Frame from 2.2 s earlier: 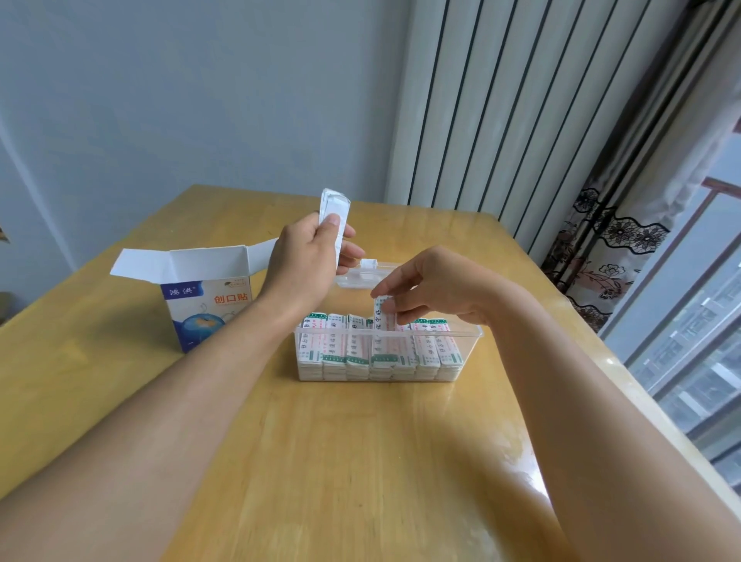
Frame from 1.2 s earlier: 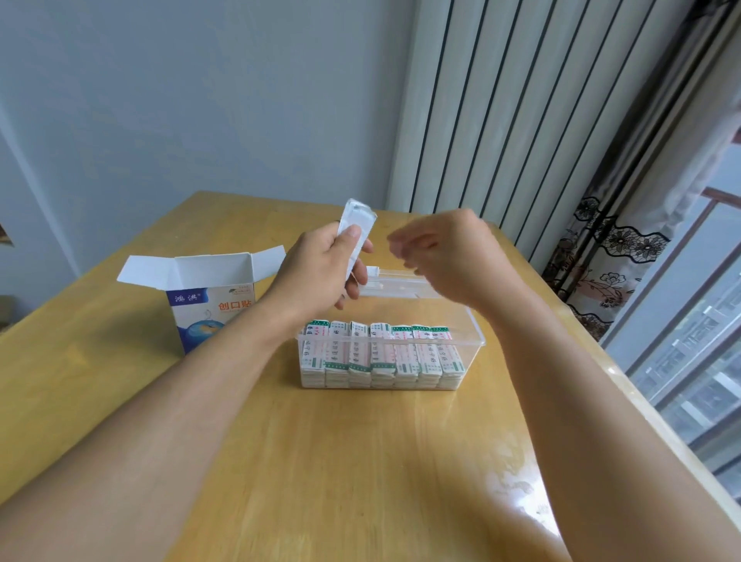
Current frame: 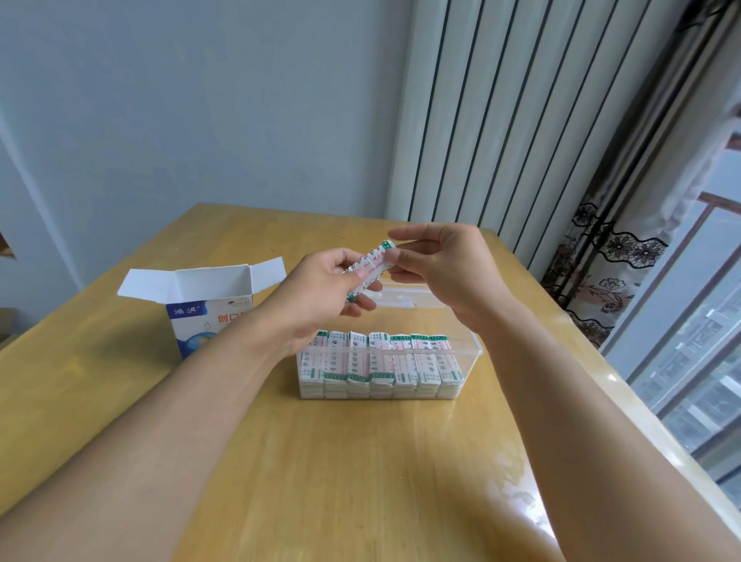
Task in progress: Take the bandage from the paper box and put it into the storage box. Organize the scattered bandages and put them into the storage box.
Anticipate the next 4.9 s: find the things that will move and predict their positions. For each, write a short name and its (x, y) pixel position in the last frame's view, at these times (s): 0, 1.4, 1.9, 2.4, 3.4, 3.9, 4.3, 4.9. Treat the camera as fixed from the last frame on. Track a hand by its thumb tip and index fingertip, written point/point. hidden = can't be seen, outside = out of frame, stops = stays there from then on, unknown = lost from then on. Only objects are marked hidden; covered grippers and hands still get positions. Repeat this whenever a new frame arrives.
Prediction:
blue and white paper bandage box: (211, 313) (211, 313) (211, 313) (211, 319) (198, 315) (212, 326) (225, 331) (198, 284)
small stack of wrapped bandages: (369, 270) (335, 350) (336, 356) (336, 356) hidden hidden hidden hidden
left hand: (364, 267)/(377, 270) (343, 240)/(348, 239) (331, 225)/(338, 224) (223, 333)/(193, 255) (171, 300)/(148, 289) (192, 324)/(185, 329) (203, 357)/(196, 321) (182, 313)/(183, 283)
right hand: (388, 254)/(391, 242) (352, 328)/(338, 321) (361, 286)/(349, 282) (315, 268)/(297, 264) (256, 289)/(253, 295) (237, 358)/(262, 346) (236, 343)/(251, 284) (196, 281)/(232, 231)

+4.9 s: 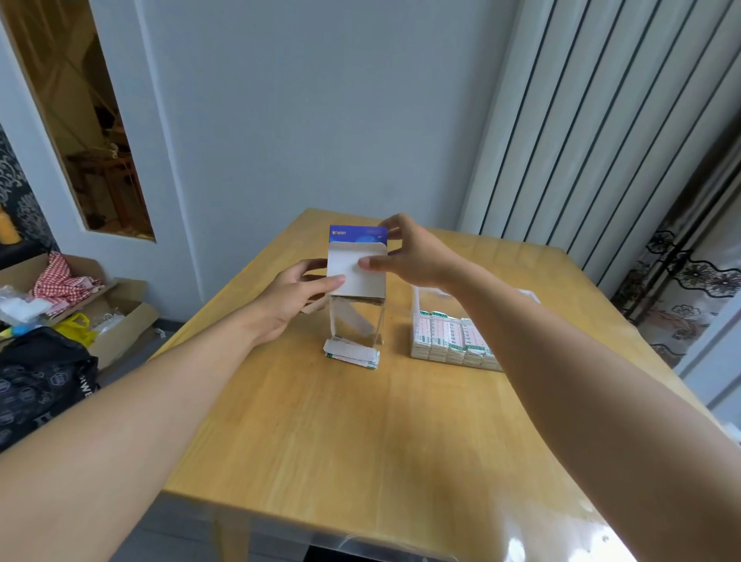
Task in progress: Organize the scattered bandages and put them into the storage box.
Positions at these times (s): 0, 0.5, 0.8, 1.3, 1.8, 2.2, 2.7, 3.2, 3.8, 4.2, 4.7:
blue and white paper bandage box: (357, 264) (349, 246) (336, 261) (331, 273) (338, 285) (351, 275) (355, 270) stops
bunch of wrapped bandages: (352, 351) (352, 351) (352, 351) (352, 351) (352, 351) (352, 351) (341, 343) (345, 346) (339, 312) (334, 317) (322, 307)
left hand: (348, 283)/(338, 264) (340, 267)/(337, 256) (328, 249)/(335, 262) (323, 258)/(328, 274) (330, 262)/(327, 291) (328, 258)/(326, 260) (303, 272)/(308, 287) (321, 350)/(322, 333) (329, 295)/(349, 311) (322, 300)/(336, 304) (322, 298)/(334, 307)
right hand: (360, 262)/(378, 230) (357, 237)/(380, 200) (368, 283)/(388, 227) (400, 282)/(383, 266) (367, 277)/(368, 268) (373, 247)/(382, 247) (344, 346)/(354, 328) (349, 360)/(360, 333) (372, 321)/(354, 317) (355, 342)/(356, 328) (353, 373)/(364, 349)

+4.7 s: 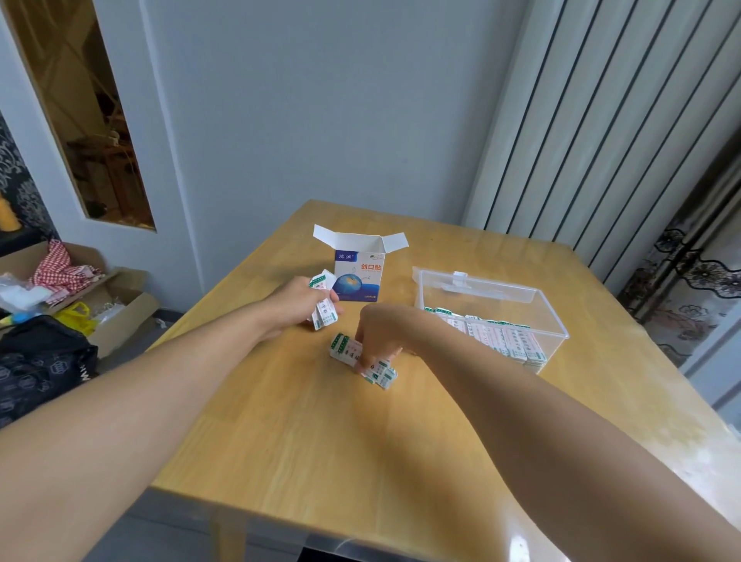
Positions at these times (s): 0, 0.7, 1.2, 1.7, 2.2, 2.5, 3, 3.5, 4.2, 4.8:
bunch of wrapped bandages: (323, 301) (328, 300) (425, 254) (463, 246) (442, 239) (438, 238) (445, 236) (446, 238) (449, 240) (452, 239)
wrapped bandage: hidden hidden hidden hidden (489, 236) (477, 242) (469, 250) stops
left hand: (324, 292)/(335, 302) (331, 286)/(343, 303) (405, 249)/(437, 256) (451, 215)/(483, 246) (458, 236)/(457, 242) (449, 233)/(452, 240) (454, 238)/(461, 241) (456, 236)/(463, 243) (455, 244)/(459, 246) (451, 248)/(460, 246)
right hand: (354, 369)/(365, 345) (351, 363)/(356, 339) (411, 254)/(421, 253) (446, 247)/(461, 215) (471, 238)/(476, 241) (477, 243)/(467, 241) (476, 244)/(471, 232) (475, 242)/(476, 242) (485, 242)/(478, 232) (481, 237)/(477, 234)

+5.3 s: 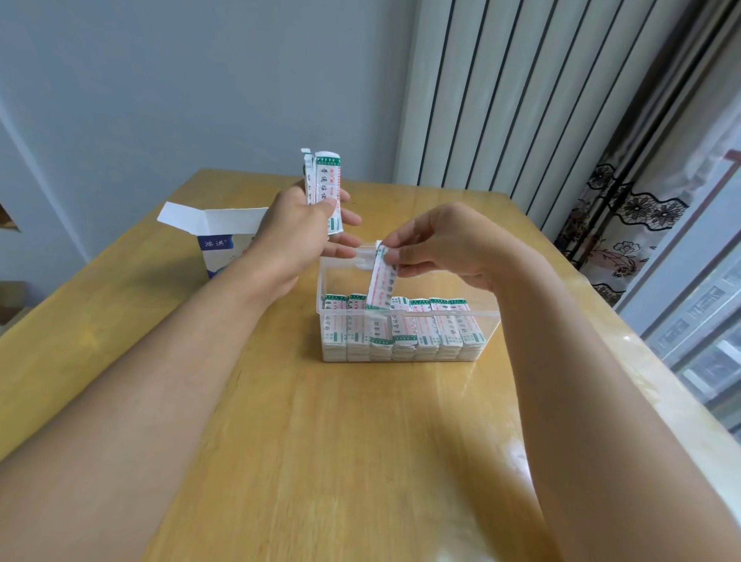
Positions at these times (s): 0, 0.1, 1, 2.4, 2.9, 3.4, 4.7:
bunch of wrapped bandages: (324, 192) (325, 193) (332, 200) (330, 196) (332, 197) (354, 219) (352, 219)
wrapped bandage: (381, 278) (381, 301) (384, 311) (384, 317) (383, 318) (381, 319) hidden
wrapped bandage: hidden hidden hidden hidden hidden (375, 224) (423, 309)
left hand: (325, 197)/(341, 200) (325, 197)/(342, 201) (333, 203)/(350, 206) (332, 201)/(349, 205) (332, 203)/(351, 206) (375, 236)/(381, 223) (355, 215)/(371, 225)
right hand: (390, 260)/(390, 257) (387, 277)/(385, 271) (384, 292)/(379, 281) (376, 299)/(374, 292) (381, 302)/(375, 298) (372, 212)/(384, 188) (428, 288)/(419, 284)

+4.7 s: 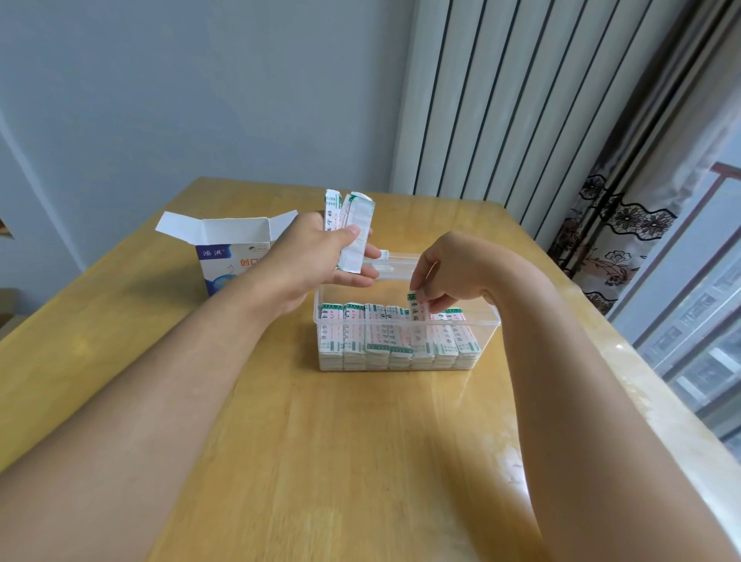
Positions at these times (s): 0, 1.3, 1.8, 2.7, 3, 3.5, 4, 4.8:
bunch of wrapped bandages: (350, 229) (353, 234) (335, 228) (309, 208) stops
wrapped bandage: hidden (378, 240) (385, 206) (357, 309) (356, 323) stops
left hand: (352, 226)/(367, 236) (360, 221)/(372, 231) (343, 223)/(353, 223) (310, 202)/(324, 200) (310, 202)/(326, 199) (314, 204)/(328, 201) stops
right hand: (424, 298)/(415, 294) (393, 217)/(400, 223) (400, 216)/(411, 199) (363, 296)/(366, 286) (359, 301)/(356, 297) (356, 302)/(353, 298) (364, 302)/(354, 298) (368, 302)/(379, 293)

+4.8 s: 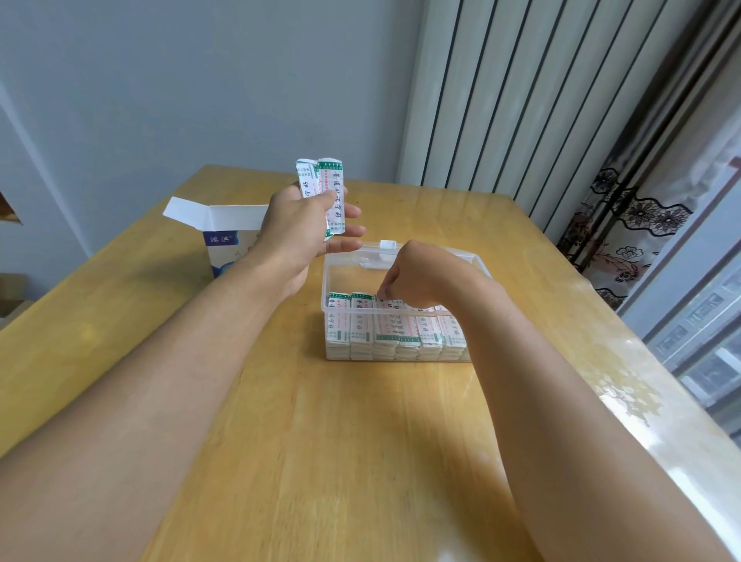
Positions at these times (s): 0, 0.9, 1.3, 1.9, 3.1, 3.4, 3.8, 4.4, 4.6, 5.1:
bunch of wrapped bandages: (323, 197) (339, 207) (301, 186) (315, 195) (355, 214) (355, 216) (356, 216) (361, 220) (373, 225) (388, 233)
wrapped bandage: hidden (386, 225) (343, 296) (337, 317) stops
wrapped bandage: hidden hidden hidden hidden (418, 270) (419, 296) (410, 310) (407, 321) stops
left hand: (325, 191)/(338, 189) (352, 202)/(363, 207) (310, 178)/(328, 181) (330, 185)/(342, 189) (361, 205)/(375, 224) (362, 206)/(375, 224) (362, 206)/(376, 224) (362, 215)/(381, 228) (382, 222)/(390, 228) (406, 238)/(407, 235)
right hand: (375, 293)/(386, 284) (397, 204)/(398, 203) (356, 277)/(357, 273) (350, 285)/(344, 283) (424, 259)/(411, 249) (414, 281)/(416, 271) (415, 296)/(411, 287) (408, 290)/(404, 290) (418, 224)/(418, 223) (435, 208)/(432, 209)

